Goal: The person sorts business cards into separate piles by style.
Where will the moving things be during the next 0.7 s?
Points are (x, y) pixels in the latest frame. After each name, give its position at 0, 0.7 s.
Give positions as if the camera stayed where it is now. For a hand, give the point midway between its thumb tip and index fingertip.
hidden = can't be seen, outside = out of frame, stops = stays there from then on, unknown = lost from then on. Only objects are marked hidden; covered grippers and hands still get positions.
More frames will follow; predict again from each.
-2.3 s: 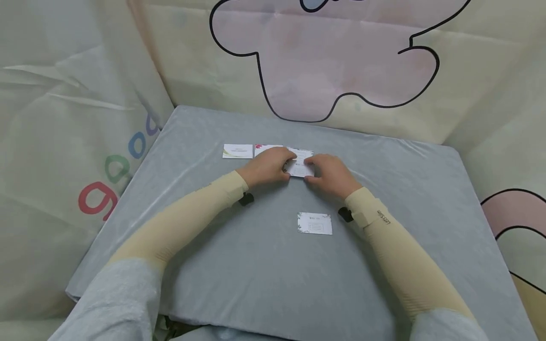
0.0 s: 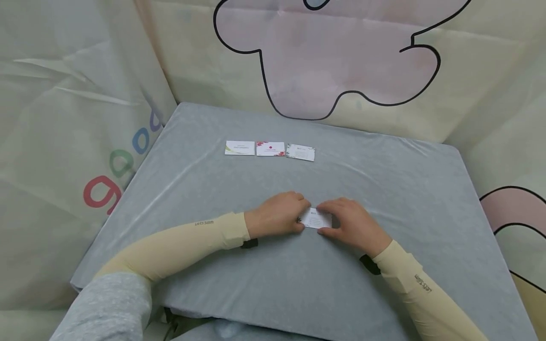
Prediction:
white business card with dark leaf-patterned corners: (315, 218) (302, 164)
left hand: (307, 218) (296, 164)
right hand: (323, 222) (313, 168)

